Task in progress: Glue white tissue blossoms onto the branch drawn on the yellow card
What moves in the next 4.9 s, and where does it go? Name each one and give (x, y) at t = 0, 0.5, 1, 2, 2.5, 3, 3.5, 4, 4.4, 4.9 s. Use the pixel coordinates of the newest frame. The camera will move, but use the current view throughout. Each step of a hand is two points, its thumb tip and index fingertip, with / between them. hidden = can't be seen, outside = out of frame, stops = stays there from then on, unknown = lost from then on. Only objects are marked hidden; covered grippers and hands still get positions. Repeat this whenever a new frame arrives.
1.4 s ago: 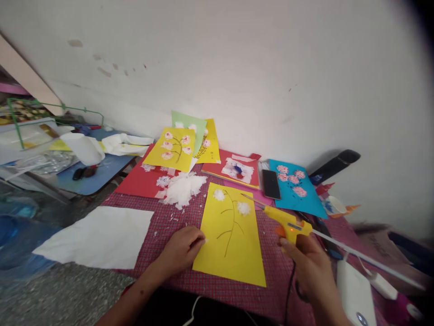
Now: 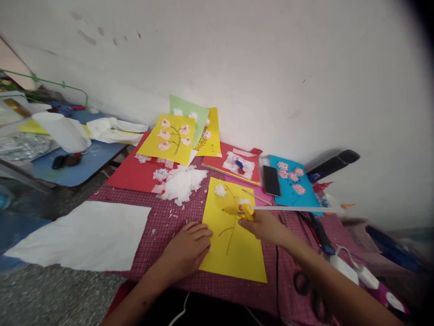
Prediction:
right hand: (242, 221)/(244, 227) (239, 218)/(235, 219) (238, 221)/(237, 227) (235, 219)/(234, 222) (237, 217)/(244, 228) (241, 219)/(241, 223) (236, 220)/(235, 223) (236, 216)/(248, 227) (234, 218)/(243, 230) (240, 222)/(242, 229)

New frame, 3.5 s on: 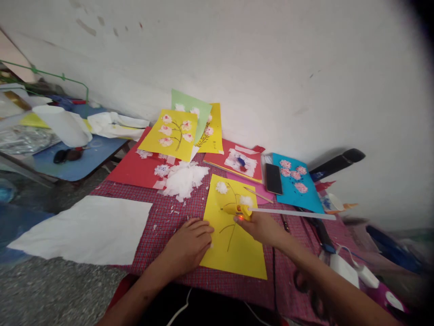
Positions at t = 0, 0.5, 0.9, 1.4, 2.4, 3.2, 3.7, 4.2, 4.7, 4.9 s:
right hand: (237, 217)/(237, 220) (238, 214)/(250, 225) (236, 215)/(245, 227) (242, 219)/(243, 226) (238, 213)/(246, 224) (238, 214)/(246, 225) (241, 213)/(249, 224) stops

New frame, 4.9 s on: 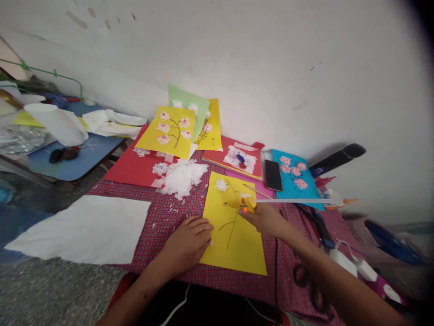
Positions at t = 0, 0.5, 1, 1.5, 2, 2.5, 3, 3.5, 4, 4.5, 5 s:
yellow hot glue gun: (242, 203) (242, 208) (239, 205) (237, 206) (241, 207) (238, 207) (237, 207) (244, 206) (246, 215) (274, 215) (282, 226)
right hand: (241, 211)/(251, 221) (241, 215)/(246, 225) (237, 212)/(245, 223) (236, 214)/(245, 225) (240, 215)/(245, 223) (237, 215)/(246, 225) (238, 215)/(241, 218) (243, 214)/(250, 222) (246, 222)/(248, 225) (267, 222)/(267, 227) (272, 228)/(274, 235)

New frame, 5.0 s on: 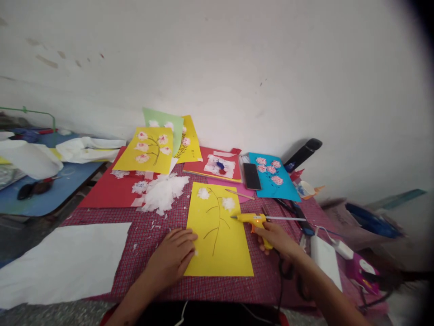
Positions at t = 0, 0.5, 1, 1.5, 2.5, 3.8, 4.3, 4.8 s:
thin wooden stick: (239, 194) (236, 193) (233, 183) (240, 239) (232, 242) (213, 193) stops
small white tissue piece: (196, 253) (194, 239) (193, 227) (198, 230) (205, 243) hidden hidden hidden
left hand: (191, 252)/(198, 249) (190, 240)/(192, 243) (191, 225)/(190, 228) (201, 233)/(200, 230) (203, 244)/(208, 236) (206, 208)/(209, 207) (205, 209)/(208, 208) (201, 209)/(205, 212)
right hand: (253, 227)/(256, 234) (246, 197)/(246, 198) (246, 191)/(243, 187) (235, 244)/(235, 241) (230, 242)/(227, 242) (208, 198)/(210, 203) stops

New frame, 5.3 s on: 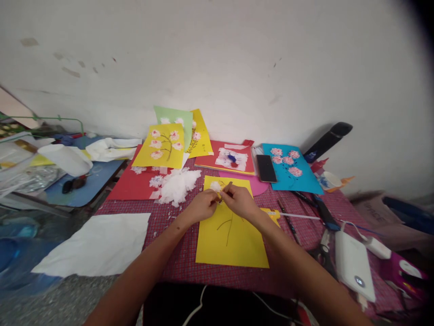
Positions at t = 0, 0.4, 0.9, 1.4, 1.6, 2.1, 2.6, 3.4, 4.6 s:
thin wooden stick: (227, 189) (227, 190) (227, 190) (228, 191) (229, 190) (232, 190) (229, 192) (229, 192) (232, 220)
left hand: (213, 203)/(222, 203) (214, 203)/(220, 204) (216, 203)/(218, 206) (215, 204)/(217, 207) (215, 204)/(217, 208) (215, 203)/(218, 207) (214, 203)/(217, 206) (211, 204)/(218, 204) (193, 218)/(193, 224)
right hand: (222, 193)/(223, 197) (223, 192)/(224, 197) (222, 193)/(223, 198) (224, 191)/(226, 197) (226, 190)/(227, 196) (230, 186)/(232, 193) (225, 192)/(227, 197) (225, 191)/(226, 197) (226, 221)/(225, 221)

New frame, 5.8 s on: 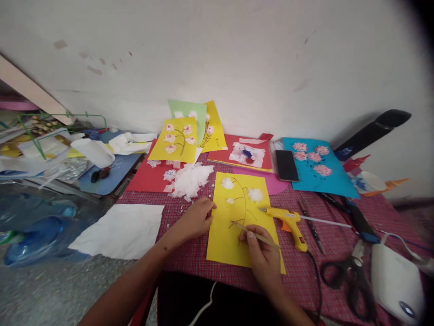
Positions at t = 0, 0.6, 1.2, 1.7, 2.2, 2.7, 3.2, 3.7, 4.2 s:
thin wooden stick: (256, 235) (252, 236) (251, 240) (250, 248) (245, 246) (250, 224) (248, 201) (246, 198) (241, 197)
small white tissue piece: hidden hidden hidden (199, 209) (215, 220) (231, 223) (237, 202) stops
left hand: (209, 216)/(216, 212) (188, 217)/(189, 219) (186, 195)/(187, 199) (196, 208)/(197, 213) (212, 222)/(216, 224) (229, 222)/(230, 225) (235, 203)/(236, 206) (223, 202)/(232, 198) (226, 205)/(232, 199)
right hand: (250, 233)/(247, 230) (247, 238)/(244, 233) (245, 242)/(242, 238) (246, 249)/(240, 239) (240, 248)/(233, 240) (246, 225)/(243, 226) (245, 201)/(243, 203) (244, 199)/(242, 200) (240, 196)/(238, 199)

